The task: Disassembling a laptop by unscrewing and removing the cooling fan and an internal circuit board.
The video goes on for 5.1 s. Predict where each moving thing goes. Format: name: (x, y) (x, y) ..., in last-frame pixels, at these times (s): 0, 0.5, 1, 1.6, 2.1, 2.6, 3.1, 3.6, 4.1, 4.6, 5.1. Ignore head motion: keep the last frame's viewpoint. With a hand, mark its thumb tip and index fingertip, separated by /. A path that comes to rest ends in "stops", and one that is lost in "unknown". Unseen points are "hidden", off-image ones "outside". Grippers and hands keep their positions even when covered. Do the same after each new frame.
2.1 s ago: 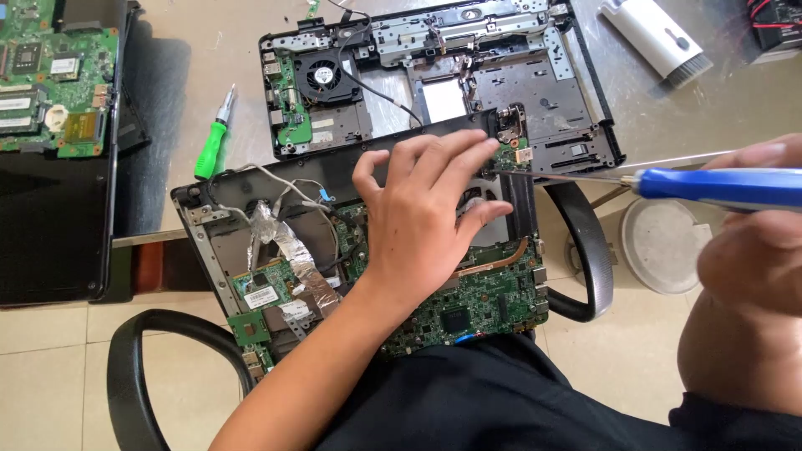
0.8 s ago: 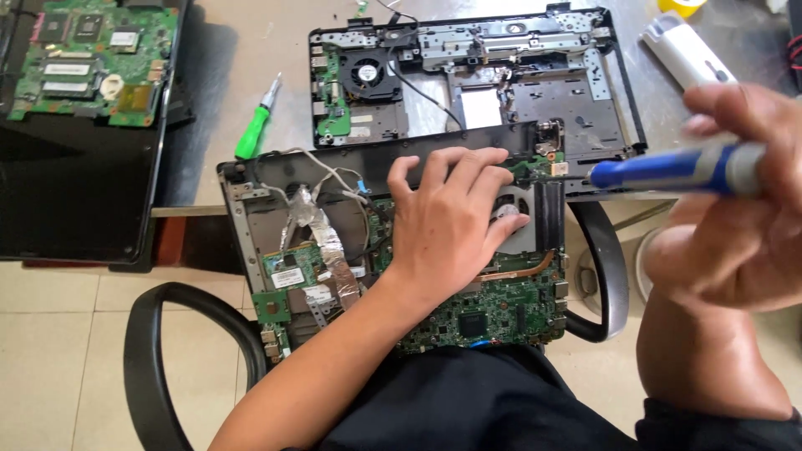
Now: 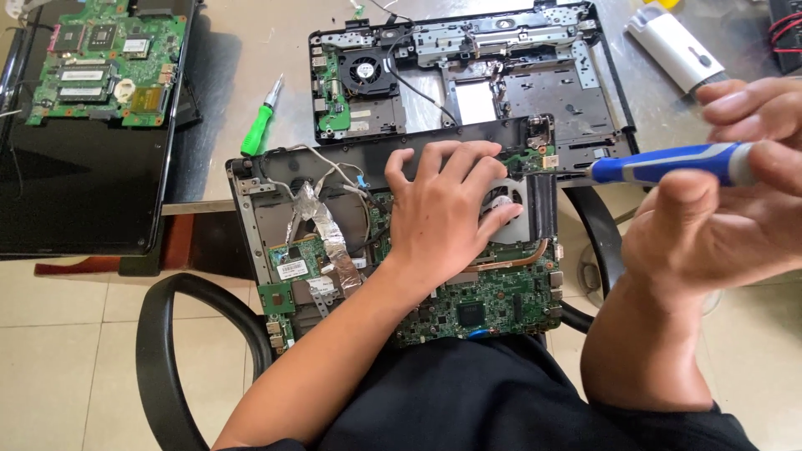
blue and grey screwdriver: (639, 168) (631, 170) (643, 170) (631, 161) (594, 160) (581, 135) (589, 156) (615, 168) (632, 161) (637, 169) (618, 158)
left hand: (516, 210)/(499, 181) (518, 212)/(500, 182) (518, 212)/(500, 178) (490, 182)/(487, 133) (292, 16)/(328, 11) (321, 24)/(322, 29) (324, 12)/(321, 28) (317, 2)/(322, 14) (329, 23)/(335, 21) (322, 12)/outside outside
right hand: (691, 194)/(759, 156) (725, 194)/(746, 162) (667, 203)/(762, 167) (677, 172)/(737, 147) (673, 178)/(668, 158) (629, 141)/(654, 83) (648, 161)/(677, 118) (664, 203)/(721, 167) (700, 182)/(759, 150) (673, 195)/(747, 173) (661, 179)/(718, 163)

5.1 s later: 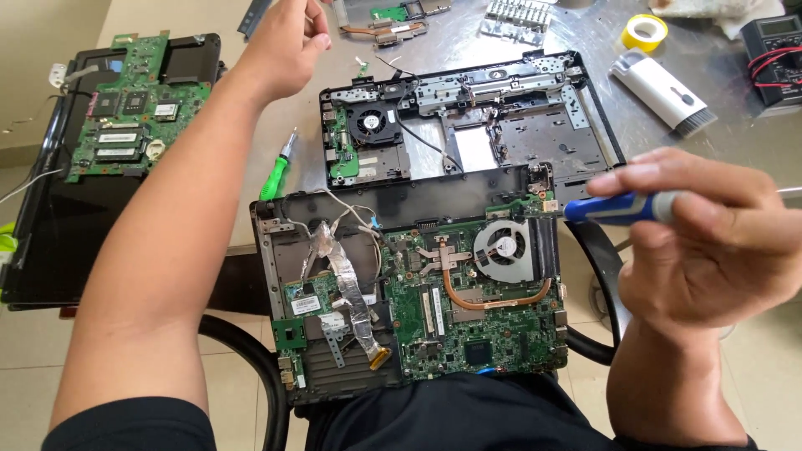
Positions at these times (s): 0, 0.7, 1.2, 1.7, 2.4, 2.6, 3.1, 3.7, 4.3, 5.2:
blue and grey screwdriver: (601, 209) (727, 270) (704, 268) (693, 267) (671, 280) (637, 275) (585, 267) (558, 283) (541, 284) (533, 279)
left hand: (324, 35)/(322, 33) (474, 221)/(466, 156) (469, 226)/(454, 201) (476, 230)/(465, 207) (484, 245)/(478, 222) (483, 246)/(488, 227) (470, 240)/(477, 229) (459, 245)/(473, 233) (457, 251)/(449, 262) (457, 257)/(451, 258)
right hand: (641, 228)/(689, 215) outside/(743, 294) outside/(755, 279) outside/(766, 272) (764, 335)/(738, 274) (693, 320)/(715, 281) (636, 296)/(622, 243) (545, 302)/(644, 325) (564, 333)/(609, 300) (559, 302)/(583, 273)

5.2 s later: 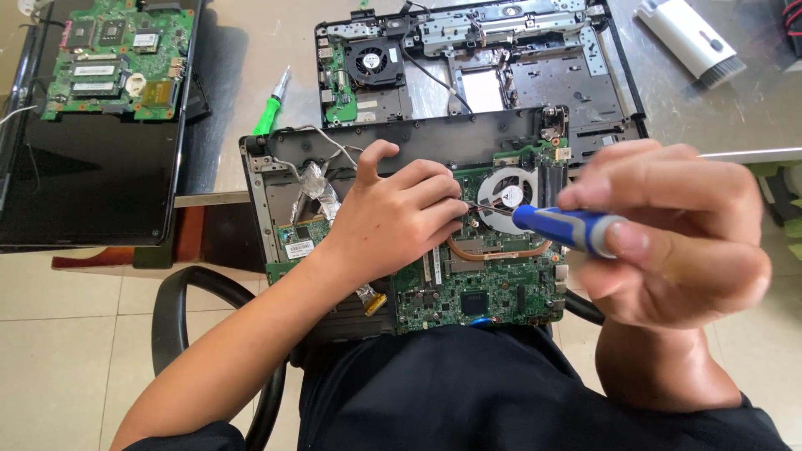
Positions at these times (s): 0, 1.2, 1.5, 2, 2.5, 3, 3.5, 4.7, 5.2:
blue and grey screwdriver: (549, 223) (540, 225) (540, 219) (559, 230) (537, 244) (545, 233) (544, 227) (544, 228) (543, 242)
left hand: (463, 209)/(457, 211) (456, 214)/(466, 195) (369, 168)/(357, 107) (275, 268)/(225, 231) (279, 278)/(291, 252) (284, 282)/(297, 252) (284, 281)/(296, 250) (292, 281)/(298, 258) (293, 280)/(298, 258)
right hand: (577, 247)/(607, 215) (576, 274)/(614, 240) (578, 261)/(620, 234) (576, 264)/(596, 246) (590, 272)/(622, 257) (562, 243)/(634, 227) (582, 226)/(621, 210) (562, 238)/(626, 222) (542, 253)/(622, 241)

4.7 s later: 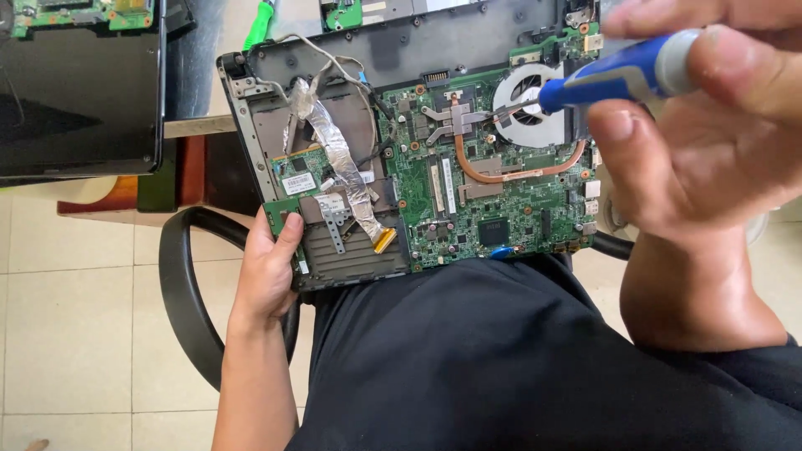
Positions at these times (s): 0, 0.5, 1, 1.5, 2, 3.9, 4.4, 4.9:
blue and grey screwdriver: (589, 85) (590, 93) outside (700, 166) (673, 241) hidden hidden (744, 127)
laptop base with green motherboard and copper heat pipe: (420, 148) (419, 149) (419, 120) (421, 111) (423, 106) outside outside outside
black laptop bottom chassis with black fan: (470, 6) (470, 6) (470, 6) (470, 6) (470, 6) hidden hidden (539, 94)
left hand: (294, 216)/(300, 194) (295, 215)/(300, 195) (277, 183)/(281, 156) (275, 168)/(277, 147) (280, 165)/(283, 143) outside outside outside
right hand: (612, 101)/(715, 42) (587, 116)/(714, 58) outside (762, 68)/(762, 58) (713, 173)/(712, 159) unknown

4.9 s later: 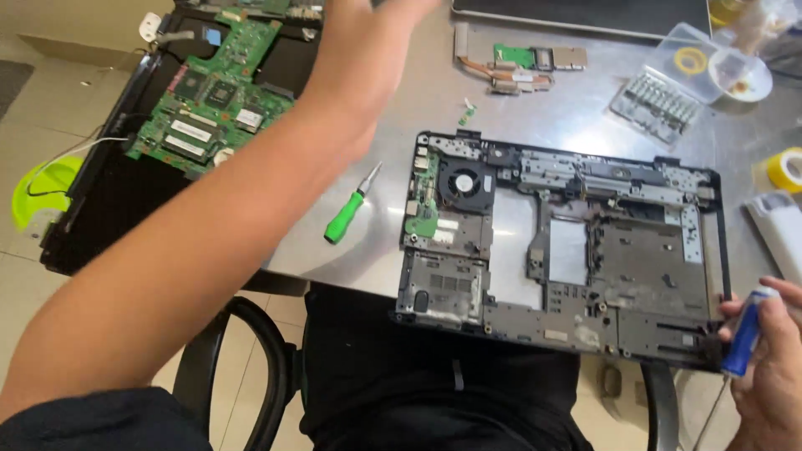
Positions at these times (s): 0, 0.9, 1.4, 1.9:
blue and grey screwdriver: (739, 353) (741, 347) (670, 262) (580, 154)
left hand: outside (438, 274)/(440, 236) (460, 209)/(453, 153) (466, 210)/(455, 156)
right hand: (769, 298)/(763, 282) (786, 293)/(777, 286) unknown

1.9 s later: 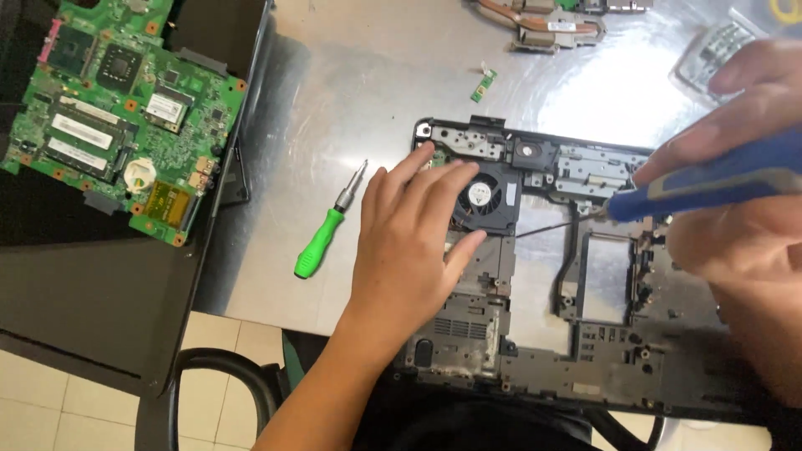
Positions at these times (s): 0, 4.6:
blue and grey screwdriver: (677, 194) (659, 183)
left hand: (484, 236)/(473, 167) (497, 224)/(472, 167)
right hand: (782, 232)/(693, 191) (763, 199)/(755, 113)

